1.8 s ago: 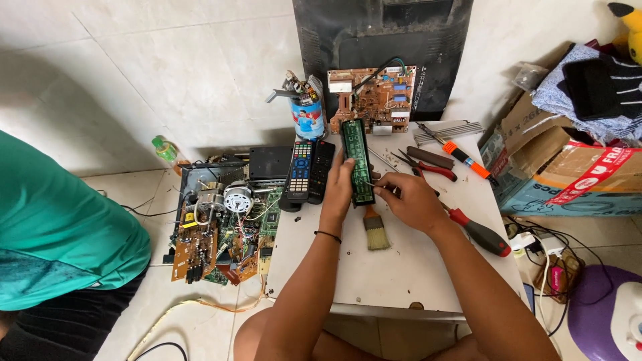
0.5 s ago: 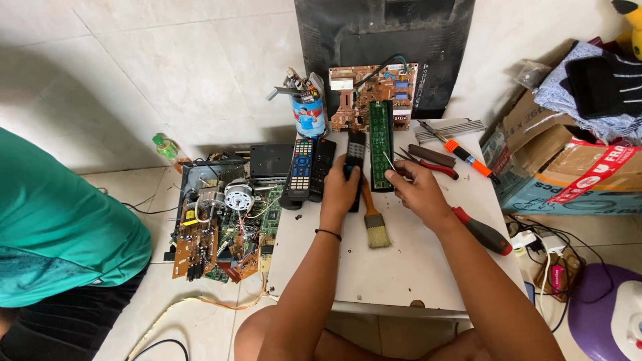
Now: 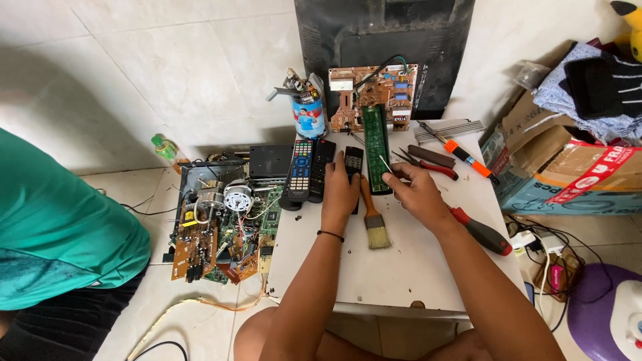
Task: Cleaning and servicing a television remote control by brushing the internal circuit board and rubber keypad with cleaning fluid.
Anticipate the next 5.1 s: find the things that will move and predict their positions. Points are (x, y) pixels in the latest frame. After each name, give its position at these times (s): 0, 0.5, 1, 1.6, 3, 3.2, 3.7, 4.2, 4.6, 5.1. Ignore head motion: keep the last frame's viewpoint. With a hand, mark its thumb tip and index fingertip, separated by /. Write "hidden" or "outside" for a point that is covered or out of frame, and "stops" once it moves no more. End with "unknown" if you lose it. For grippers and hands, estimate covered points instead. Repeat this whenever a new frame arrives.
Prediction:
green remote circuit board in black casing: (377, 149) (375, 152) (370, 157) (359, 153) (362, 166) (353, 166) (353, 166) (353, 166) (353, 169) (364, 163)
black remote front cover with keypad: (353, 172) (335, 202) stops
small green-handled screwdriver: (391, 171) (391, 174) (387, 174) hidden (396, 198) stops
orange soldering iron: (454, 149) (454, 149) (454, 149) (454, 149) (473, 110) (394, 130) (346, 147) (379, 164) (422, 145) (448, 140)
left hand: (356, 172)/(340, 152) (377, 167)/(369, 158) (373, 167)/(371, 159) (365, 160)/(351, 155) (375, 164)/(372, 155) (383, 163)/(392, 155) (348, 148)/(363, 161) (376, 161)/(382, 179) (359, 164)/(350, 159) (360, 168)/(349, 163)
right hand: (386, 175)/(384, 172) (385, 178)/(383, 176) (385, 178)/(379, 181) (398, 188)/(397, 186) (471, 143)/(481, 136) (410, 154)/(417, 144) (359, 201)/(362, 196) (375, 180)/(376, 151) (416, 153)/(420, 129) (472, 136)/(456, 133)

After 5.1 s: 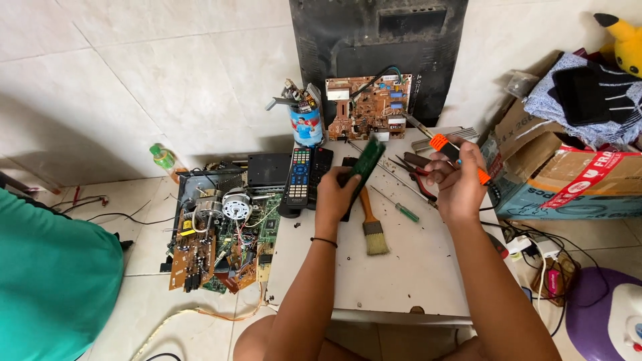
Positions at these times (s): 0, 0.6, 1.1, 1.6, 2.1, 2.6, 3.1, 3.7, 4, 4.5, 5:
green remote circuit board in black casing: (363, 170) (336, 158) (339, 162) stops
orange soldering iron: (445, 147) (430, 182) (418, 187) stops
left hand: (359, 175)/(348, 170) (346, 159)/(343, 154) (350, 162)/(347, 154) stops
right hand: (469, 144)/(453, 140) (439, 161)/(443, 177) (422, 167)/(422, 183) (422, 169)/(421, 184) (421, 169)/(420, 186) (420, 171)/(419, 188) (420, 171)/(419, 190) (419, 172)/(418, 190) (418, 172)/(418, 189) (423, 170)/(426, 187) (423, 170)/(425, 187)

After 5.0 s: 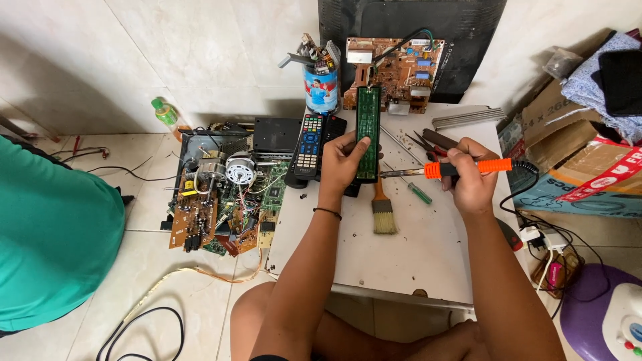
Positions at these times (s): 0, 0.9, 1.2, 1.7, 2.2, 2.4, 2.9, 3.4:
left hand: (375, 136)/(369, 124) (376, 137)/(372, 125) (374, 137)/(371, 125) (375, 138)/(372, 126) (371, 144)/(370, 135) (368, 142)/(366, 136) (364, 141)/(359, 136) (366, 139)/(358, 134)
right hand: (450, 150)/(449, 169) (451, 150)/(451, 170) (452, 152)/(453, 171) (451, 151)/(453, 171) (442, 158)/(439, 175) (438, 159)/(437, 177) (438, 175)/(441, 174) (439, 173)/(447, 172)

